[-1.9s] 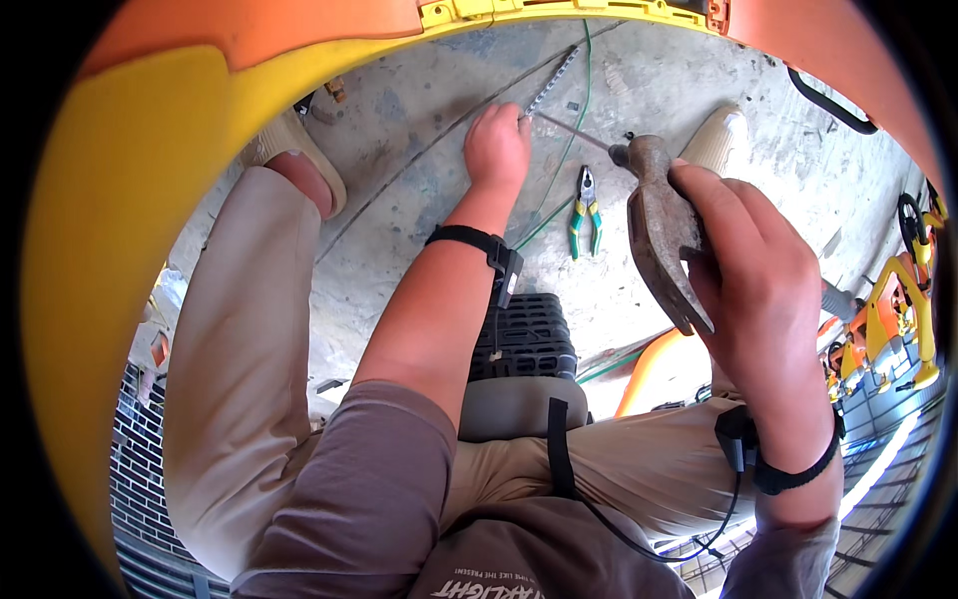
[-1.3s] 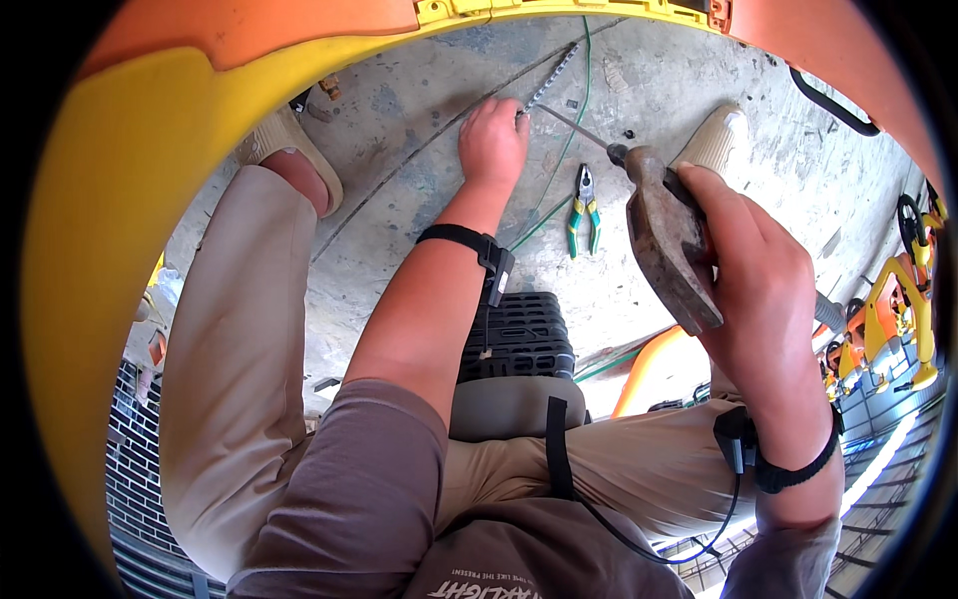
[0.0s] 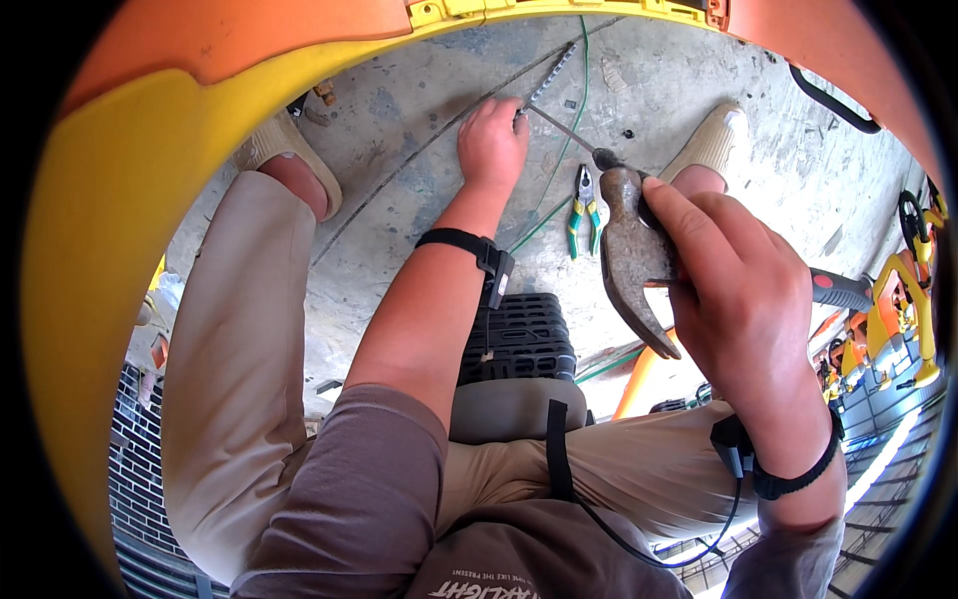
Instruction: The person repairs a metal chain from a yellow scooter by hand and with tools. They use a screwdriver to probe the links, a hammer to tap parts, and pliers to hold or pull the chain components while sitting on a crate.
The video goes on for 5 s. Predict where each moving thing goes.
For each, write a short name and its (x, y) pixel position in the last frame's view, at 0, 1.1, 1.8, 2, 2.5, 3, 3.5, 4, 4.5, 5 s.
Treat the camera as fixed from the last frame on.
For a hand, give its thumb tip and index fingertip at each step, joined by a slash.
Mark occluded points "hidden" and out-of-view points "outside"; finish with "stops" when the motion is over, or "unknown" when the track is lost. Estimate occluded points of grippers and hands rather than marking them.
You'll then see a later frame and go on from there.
claw hammer with red and black handle: (711, 258) (718, 234) (721, 211) (717, 194) (761, 205) (772, 216) (765, 260) (768, 267) (770, 269) (797, 239)
long screwdriver with black handle: (597, 153) (576, 134) (541, 119) (533, 116) (517, 109) (526, 123) (518, 99) (528, 100) (528, 103) (514, 83)
short metal roller chain: (545, 81) (546, 79) (598, 108) stops
left hand: (523, 117)/(519, 104) (524, 119)/(514, 112) (563, 141)/(568, 93) (582, 150)/(594, 108) (561, 124)/(553, 119) (573, 126)/(568, 123) (563, 119)/(558, 98) (568, 110)/(563, 91) (578, 109)/(567, 93) (565, 106)/(552, 83)
right hand: (707, 263)/(665, 193) (686, 222)/(651, 167) (642, 204)/(637, 189) (603, 197)/(600, 175) (680, 188)/(678, 132) (735, 212)/(733, 174) (691, 278)/(704, 211) (697, 281)/(718, 206) (704, 266)/(710, 209) (742, 297)/(761, 201)

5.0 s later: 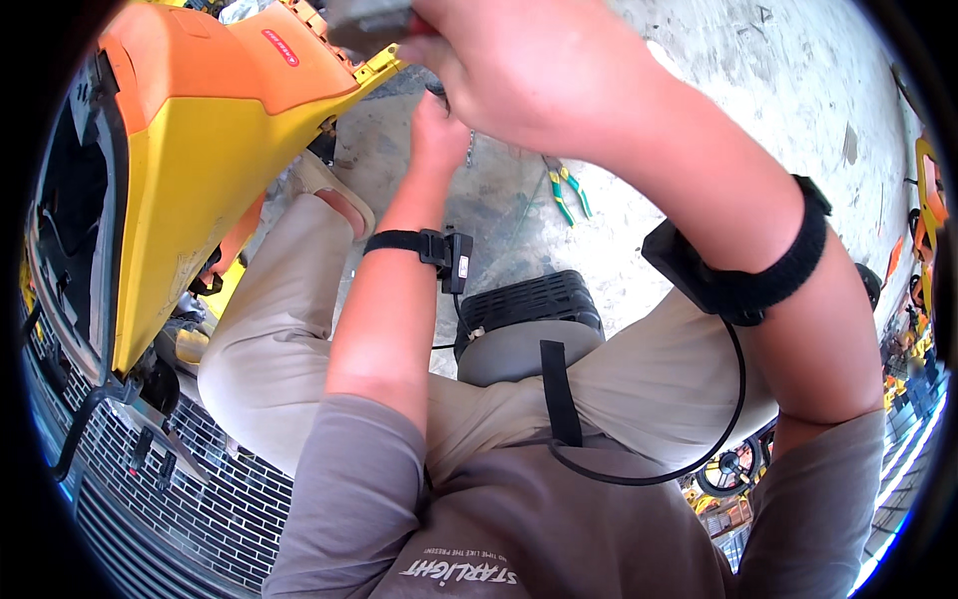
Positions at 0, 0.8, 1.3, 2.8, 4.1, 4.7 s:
claw hammer with red and black handle: (479, 37) (451, 26) hidden (570, 136) (509, 173) (512, 176)
long screwdriver with black handle: (439, 93) (439, 88) (449, 92) (446, 92) (431, 76) (430, 40)
left hand: (474, 92)/(466, 84) (471, 83)/(457, 73) (481, 88)/(475, 86) (474, 91)/(472, 89) (446, 66)/(440, 65) (443, 25)/(436, 28)
right hand: (444, 77)/(443, 43) (431, 57)/(434, 33) (485, 10)/(509, 2) (547, 132)/(548, 129) (476, 152)/(479, 156) (478, 155)/(476, 159)

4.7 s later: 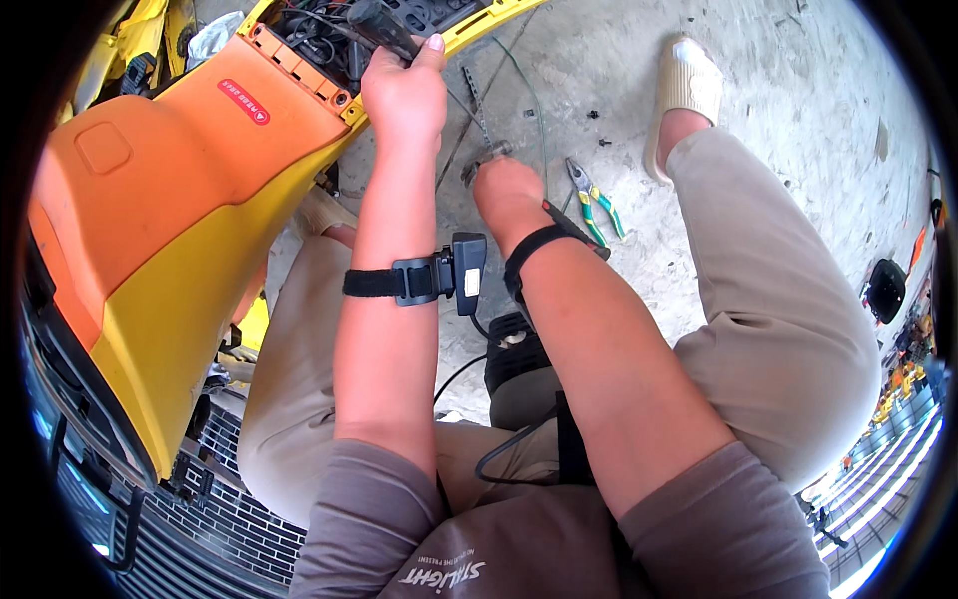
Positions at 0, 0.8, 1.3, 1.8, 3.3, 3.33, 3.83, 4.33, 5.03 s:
claw hammer with red and black handle: (533, 199) (527, 206) (534, 224) (531, 221) (531, 223) (531, 223) (532, 223) (585, 185) (519, 257)
long screwdriver with black handle: (422, 63) (415, 41) (434, 81) (425, 99) (442, 121) (443, 122) (450, 139) (455, 151) (471, 142)
left hand: (436, 43)/(428, 46) outside/(417, 6) (450, 68)/(443, 67) (441, 85)/(440, 89) (474, 112)/(461, 114) (473, 112)/(461, 114) (480, 134)/(469, 129) (486, 146)/(474, 143) (488, 147)/(477, 139)
right hand: (494, 180)/(492, 181) (489, 184)/(489, 181) (499, 211)/(498, 208) (495, 214)/(492, 211) (492, 206)/(491, 207) (492, 206)/(491, 206) (492, 206)/(490, 206) (559, 189)/(564, 181) (488, 253)/(523, 233)

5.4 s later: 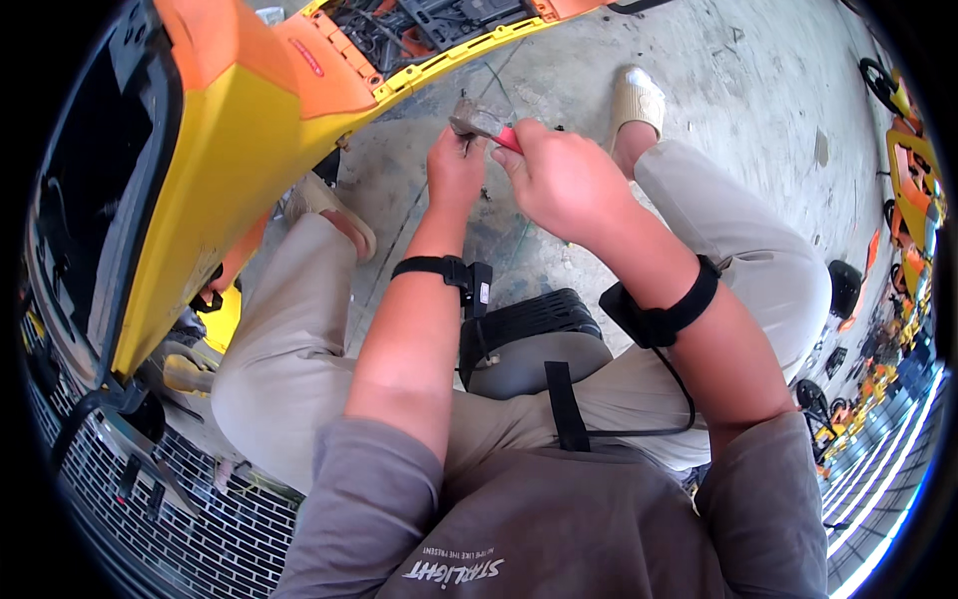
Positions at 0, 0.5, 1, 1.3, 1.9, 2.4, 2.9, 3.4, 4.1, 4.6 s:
claw hammer with red and black handle: (539, 156) (557, 163) (506, 206) (501, 201) (516, 225) (531, 244) stops
long screwdriver with black handle: (465, 141) (446, 129) (436, 134) (424, 121) (424, 105) (350, 122) hidden hidden (409, 75) (402, 75)
short metal roller chain: (485, 189) (485, 189) (485, 189) (485, 189) (510, 126) (556, 150) (806, 412) outside hidden hidden
left hand: (483, 137)/(476, 131) (464, 123)/(456, 125) (457, 127)/(449, 129) (438, 110)/(435, 115) (438, 94)/(437, 97) (353, 89)/(364, 86) unknown
right hand: (506, 151)/(521, 147) (533, 145)/(543, 152) (481, 192)/(482, 191) (477, 187)/(479, 186) (493, 219)/(491, 216) (526, 145)/(518, 116) outside/(499, 14) outside outside outside

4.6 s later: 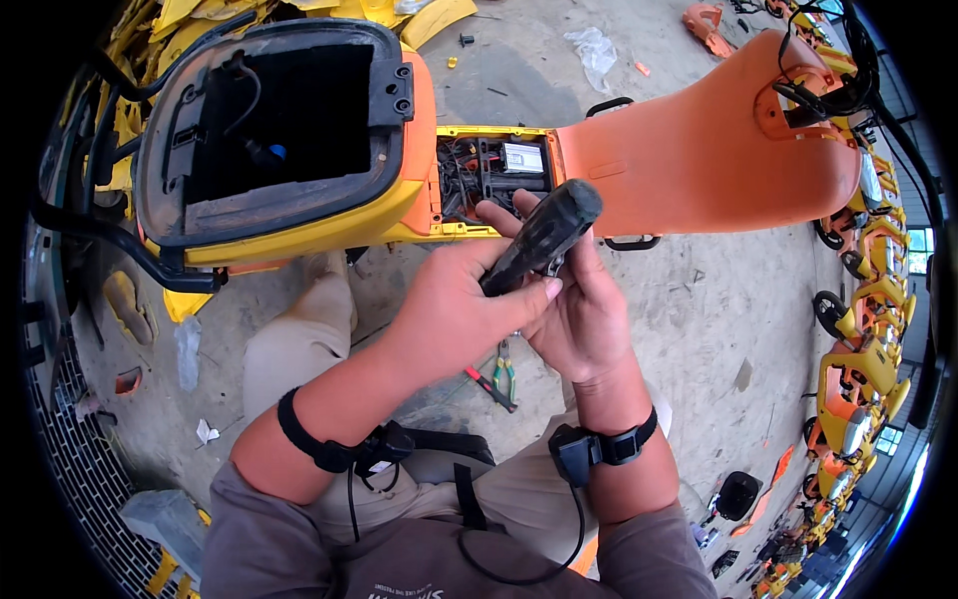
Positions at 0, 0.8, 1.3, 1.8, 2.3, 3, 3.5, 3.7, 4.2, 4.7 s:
long screwdriver with black handle: (512, 270) (500, 273) (509, 318) (505, 299) (419, 250) (313, 300) (295, 295) (300, 294) (311, 299) (308, 298)
short metal roller chain: hidden (597, 224) (578, 264) (566, 257) (578, 261) (548, 277) (540, 274) (541, 273) (539, 264) (537, 264)
left hand: (552, 287)/(538, 283) (529, 292)/(526, 256) (522, 300)/(531, 266) (513, 307)/(529, 267) (450, 240)/(468, 209) (137, 297)/(168, 271) (125, 291)/(158, 279) (129, 292)/(163, 277) (134, 302)/(172, 289) (131, 302)/(170, 285)
right hand: (594, 225)/(517, 197) (584, 242)/(553, 220) (585, 284)/(562, 259) (589, 268)/(561, 242) (617, 257)/(580, 236) (579, 262)/(544, 251) (570, 263)/(532, 253) (567, 264)/(532, 252) (556, 262)/(530, 248) (553, 262)/(527, 248)

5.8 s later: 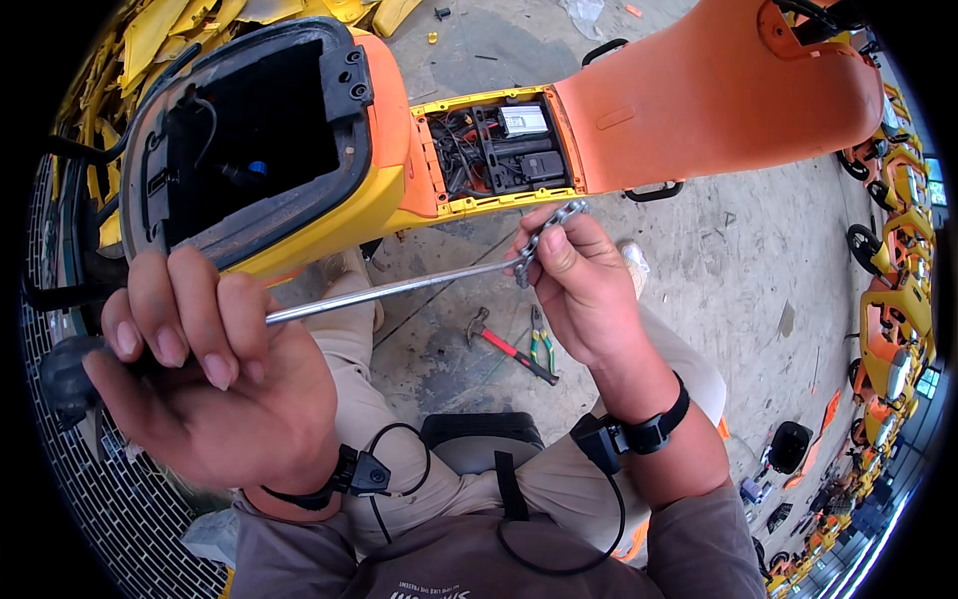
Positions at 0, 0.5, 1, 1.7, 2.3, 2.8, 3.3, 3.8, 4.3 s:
long screwdriver with black handle: (269, 319) (272, 268) (266, 279) (274, 289) (466, 249) (499, 223) (684, 210) (734, 216) (723, 204)
short metal roller chain: (537, 237) (531, 256) (526, 247) (533, 229) (562, 212) (542, 196) (521, 217) (509, 228) (498, 220)
left hand: (99, 350)/(140, 353) (138, 215)/(171, 272) (127, 236)/(162, 293) (125, 281)/(174, 323) (513, 234)/(520, 219) (542, 230)/(533, 212) (528, 242)/(513, 220) (489, 209)/(520, 194) (466, 197)/(502, 185)
right hand: (552, 232)/(526, 223) (539, 244)/(511, 245) (543, 226)/(508, 232) (552, 214)/(517, 188) (577, 220)/(548, 178) (560, 189)/(545, 170) (779, 187)/(754, 165) (846, 257)/(815, 218) (826, 231)/(795, 199)

